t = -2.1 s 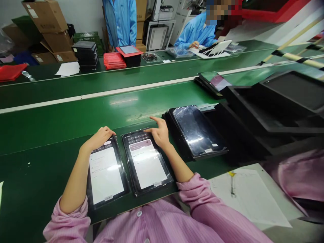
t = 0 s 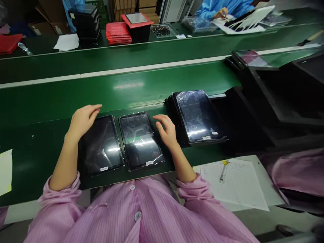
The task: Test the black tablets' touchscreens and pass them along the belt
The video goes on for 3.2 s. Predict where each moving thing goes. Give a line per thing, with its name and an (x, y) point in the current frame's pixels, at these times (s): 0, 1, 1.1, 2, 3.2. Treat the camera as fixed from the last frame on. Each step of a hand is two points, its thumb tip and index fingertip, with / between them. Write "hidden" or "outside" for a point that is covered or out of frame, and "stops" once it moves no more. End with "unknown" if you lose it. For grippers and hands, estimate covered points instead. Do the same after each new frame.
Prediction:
left hand: (98, 111)/(102, 108) (80, 150)/(77, 138) (80, 148)/(78, 140) (106, 130)/(102, 120) (153, 171)/(152, 168)
right hand: (157, 122)/(152, 118) (163, 135)/(155, 130) (158, 138)/(152, 135) (151, 120)/(149, 116) (152, 121)/(152, 117)

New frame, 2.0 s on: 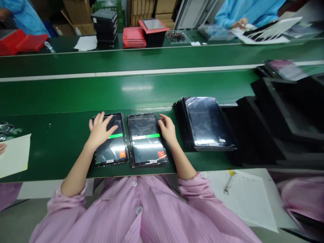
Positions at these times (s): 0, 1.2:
left hand: (115, 126)/(112, 117) (156, 169)/(155, 167)

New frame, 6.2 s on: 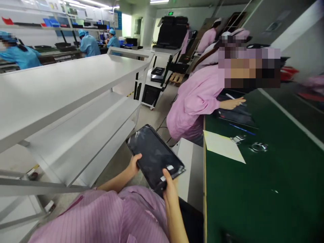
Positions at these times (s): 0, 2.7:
right hand: (163, 167)/(172, 161) (139, 175)/(138, 174)

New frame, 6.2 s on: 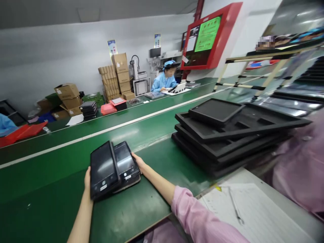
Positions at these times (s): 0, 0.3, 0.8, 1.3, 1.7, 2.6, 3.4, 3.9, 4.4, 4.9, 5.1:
black tablet: (104, 169) (121, 164) (123, 166) (124, 169) (125, 167) (123, 170) (122, 172) stops
left hand: (93, 168)/(98, 168) (104, 159)/(107, 160) (100, 161)/(109, 154) (99, 164)/(108, 156) (102, 164)/(107, 157) (99, 150)/(106, 151) (98, 152)/(109, 150) stops
right hand: (131, 152)/(126, 156) (133, 152)/(125, 157) (130, 155)/(126, 157) (132, 154)/(131, 150) (134, 152)/(130, 149) (132, 145)/(129, 144) (140, 142)/(136, 144) (142, 144)/(139, 145) (141, 146)/(139, 146) (137, 150)/(133, 151) (137, 149)/(134, 149)

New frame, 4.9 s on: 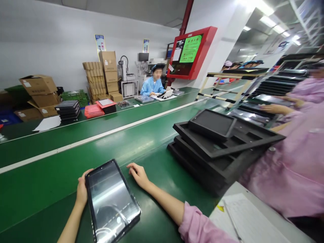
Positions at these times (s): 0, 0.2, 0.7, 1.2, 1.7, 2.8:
black tablet: (111, 201) (111, 200) (111, 200) (116, 195) (117, 194) (112, 197)
left hand: (79, 177)/(92, 170) (79, 176)/(92, 169) (80, 174)/(92, 168) (82, 173)/(94, 168) (81, 171)/(95, 168) (78, 170)/(94, 164)
right hand: (131, 167)/(127, 167) (132, 165)/(128, 165) (131, 163)/(127, 164) (131, 165)/(129, 165) (118, 155)/(116, 156) (119, 157)/(112, 152)

